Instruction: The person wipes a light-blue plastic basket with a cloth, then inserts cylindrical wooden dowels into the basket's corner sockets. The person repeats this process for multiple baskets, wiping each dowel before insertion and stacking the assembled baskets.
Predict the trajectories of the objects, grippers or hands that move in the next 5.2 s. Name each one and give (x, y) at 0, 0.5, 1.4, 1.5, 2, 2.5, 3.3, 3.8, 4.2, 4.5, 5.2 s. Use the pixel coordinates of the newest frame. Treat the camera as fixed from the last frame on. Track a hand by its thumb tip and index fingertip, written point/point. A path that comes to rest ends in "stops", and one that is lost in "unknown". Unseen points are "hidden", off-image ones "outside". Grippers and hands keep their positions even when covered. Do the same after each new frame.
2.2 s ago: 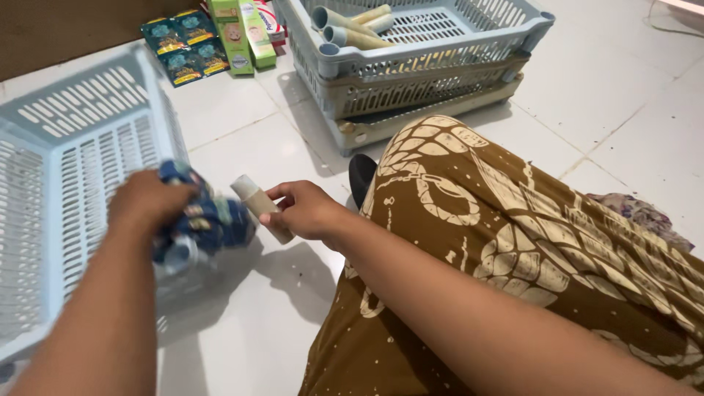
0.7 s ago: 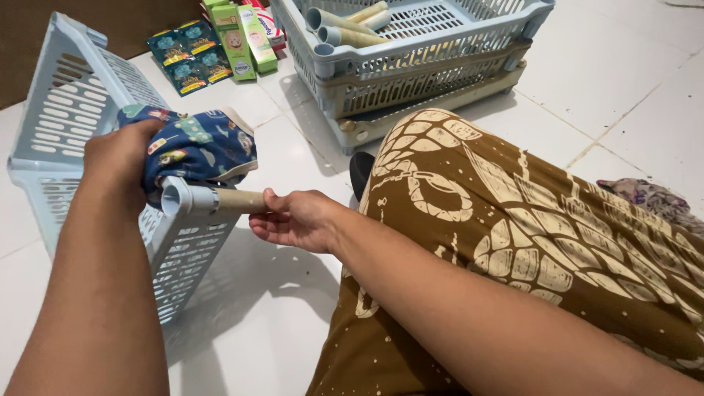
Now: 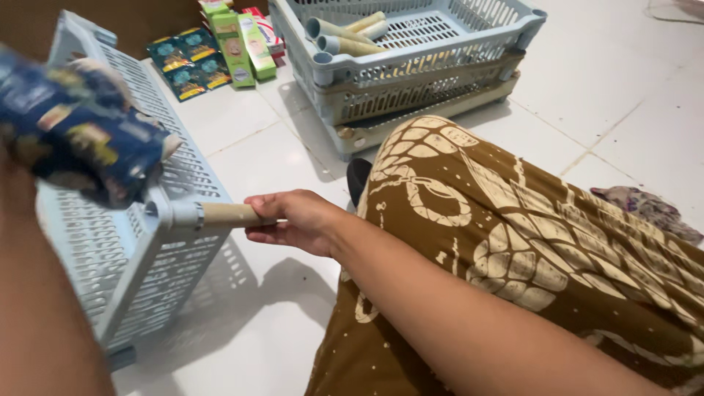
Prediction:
light-blue plastic basket: (116, 204) (124, 140) (166, 174) (175, 174) (178, 172) (195, 169) (206, 172) (209, 175) (214, 177) (211, 175) (247, 168)
beige cylindrical dowel: (234, 215) (258, 214) (221, 212) (223, 214) (231, 200) (244, 198) (264, 203) (257, 226) (253, 231) (257, 222) (312, 215)
dark blue patterned cloth: (88, 132) (338, 39) (347, 41) stops
left hand: (73, 61)/(95, 71) outside/(272, 0) (107, 108)/(142, 113) (116, 112)/(147, 117) (117, 104)/(159, 101) (134, 109)/(160, 115) (161, 109)/(182, 121) (165, 118)/(177, 135) (162, 117)/(178, 131) (156, 111)/(177, 126) (214, 106)/(237, 125)
right hand: (255, 200)/(243, 207) (263, 204)/(254, 209) (239, 210)/(257, 196) (246, 212)/(260, 197) (265, 180)/(271, 185) (274, 157)/(296, 183) (270, 161)/(277, 180) (277, 212)/(298, 252) (276, 230)/(288, 248) (296, 152)/(284, 217) (332, 117)/(286, 154)

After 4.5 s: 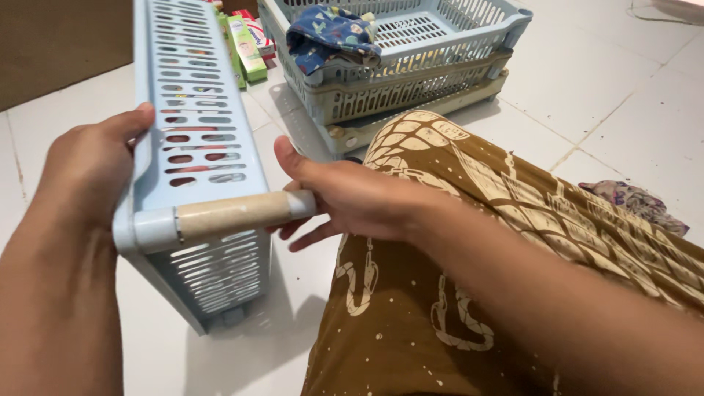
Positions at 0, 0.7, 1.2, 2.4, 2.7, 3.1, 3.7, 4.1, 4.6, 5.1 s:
light-blue plastic basket: (198, 171) (239, 165) (217, 156) (219, 157) (207, 155) (187, 169) (153, 190) (162, 197) (180, 147) (180, 147)
beige cylindrical dowel: (244, 213) (304, 209) (262, 195) (270, 214) (276, 204) (236, 223) (266, 232) (283, 255) (284, 263) (284, 263)
dark blue patterned cloth: (332, 36) (332, 36) (332, 36) (332, 36) (332, 36) (332, 36) (332, 36) (332, 36) (332, 36) (327, 12)
left hand: (140, 107)/(162, 122) (199, 101)/(223, 120) (175, 88)/(197, 106) (183, 106)/(196, 117) (177, 106)/(184, 120) (173, 131)/(176, 137) (231, 155)/(199, 146) (260, 183)/(238, 166) (286, 77)/(271, 65) outside
right hand: (283, 145)/(273, 211) (319, 111)/(274, 149) (300, 122)/(282, 159) (286, 232)/(306, 224) (285, 216)/(299, 209) (265, 262)/(269, 223) (275, 258)/(268, 207) (272, 230)/(268, 202) (319, 118)/(313, 104) (409, 84)/(403, 76)

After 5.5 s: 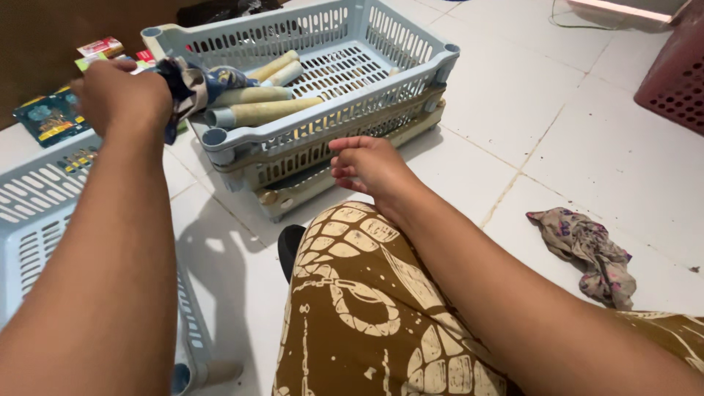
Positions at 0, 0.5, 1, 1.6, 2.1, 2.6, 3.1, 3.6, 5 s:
dark blue patterned cloth: (196, 88) (177, 101) (177, 101) (177, 101) (177, 101) (177, 101) hidden hidden hidden
beige cylindrical dowel: hidden hidden hidden (357, 103) (399, 42) (478, 117) (488, 169) (517, 194) (531, 185)
beige floral rag: (585, 253) (585, 253) (585, 253) (585, 253) (585, 253) (585, 253) (585, 253) (576, 210) (578, 197)
left hand: (144, 81)/(136, 67) (347, 87)/(334, 94) (342, 92)/(332, 96) (332, 97)/(317, 122) (333, 96)/(316, 115) (478, 94)/(470, 112) (481, 154)/(473, 161) (513, 182)/(501, 196) (529, 170)/(525, 185)
right hand: (340, 159)/(333, 148) (376, 113)/(359, 71) (389, 67)/(387, 70) (373, 90)/(377, 95) (395, 63)/(390, 52) (489, 138)/(497, 122) (586, 241)/(599, 242) (588, 170)/(579, 171) (557, 170)/(547, 167)

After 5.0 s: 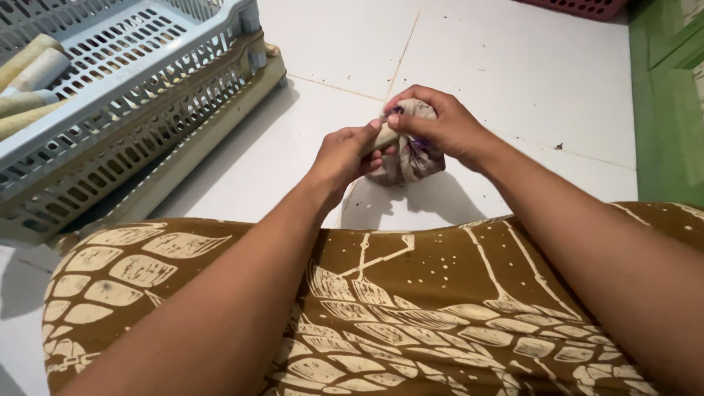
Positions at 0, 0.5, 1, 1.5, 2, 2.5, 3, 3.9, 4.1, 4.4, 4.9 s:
beige cylindrical dowel: (384, 135) (398, 121) (390, 138) (393, 141) (388, 142) (362, 111) (368, 113) (382, 124) (381, 112) (362, 104) (386, 147)
beige floral rag: (411, 145) (431, 128) (411, 148) (419, 156) (414, 151) (420, 136) (403, 153) (414, 161) (411, 158) (415, 158) (411, 147)
left hand: (374, 121)/(381, 136) (390, 133)/(380, 123) (386, 133)/(389, 145) (392, 156)/(394, 129) (401, 152)/(389, 146) (375, 115)/(368, 116) (365, 104)/(361, 114) (382, 125)/(361, 97) (385, 121)/(366, 106) (361, 103)/(369, 102) (381, 127)/(397, 137)
right hand: (392, 117)/(389, 113) (456, 75)/(437, 81) (392, 124)/(398, 117) (407, 117)/(410, 123) (401, 115)/(410, 115) (438, 78)/(412, 94) (390, 109)/(389, 109) (407, 101)/(399, 117) (410, 94)/(397, 112) (420, 88)/(413, 109) (386, 110)/(392, 109)

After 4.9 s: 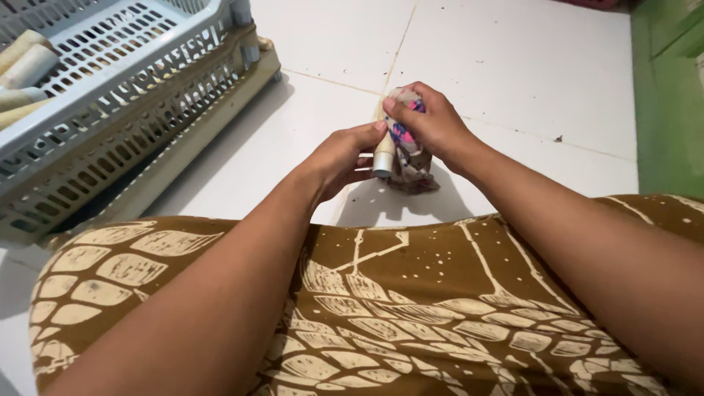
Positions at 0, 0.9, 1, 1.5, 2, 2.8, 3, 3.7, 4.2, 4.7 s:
beige cylindrical dowel: (384, 141) (383, 121) (374, 121) (364, 128) (380, 136) (345, 106) (305, 83) outside outside outside
beige floral rag: (409, 141) (417, 162) (418, 159) (401, 148) (410, 147) (407, 186) stops
left hand: (378, 120)/(395, 131) (385, 139)/(378, 109) (378, 123)/(363, 109) (361, 111)/(371, 129) (379, 119)/(374, 152) (360, 129)/(341, 113) (325, 106)/(302, 86) outside outside outside
right hand: (383, 104)/(390, 102) (410, 153)/(407, 132) (414, 132)/(412, 122) (397, 126)/(385, 109) (396, 102)/(392, 110) (379, 114)/(379, 121) (332, 100)/(315, 116) outside outside outside

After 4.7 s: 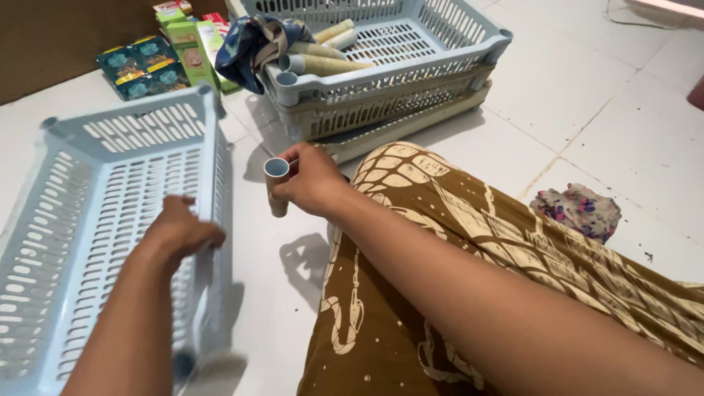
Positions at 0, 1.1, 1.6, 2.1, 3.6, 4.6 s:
light-blue plastic basket: (121, 242) (142, 270) (150, 266) (155, 263) (195, 221) (212, 205)
beige cylindrical dowel: (277, 187) (275, 168) (276, 166) (273, 165) (284, 171) (293, 162)
beige floral rag: (577, 211) (577, 211) (577, 211) (577, 211) (577, 211) (564, 208)
left hand: (218, 239)/(184, 203) (194, 205)/(194, 172) (185, 198)/(189, 169) (188, 190)/(193, 162) (247, 146)/(223, 96) (256, 138)/(234, 89)
right hand: (275, 195)/(281, 167) (276, 184)/(285, 162) (272, 181)/(282, 158) (266, 171)/(272, 149) (338, 86)/(335, 71) (571, 173)/(573, 170)

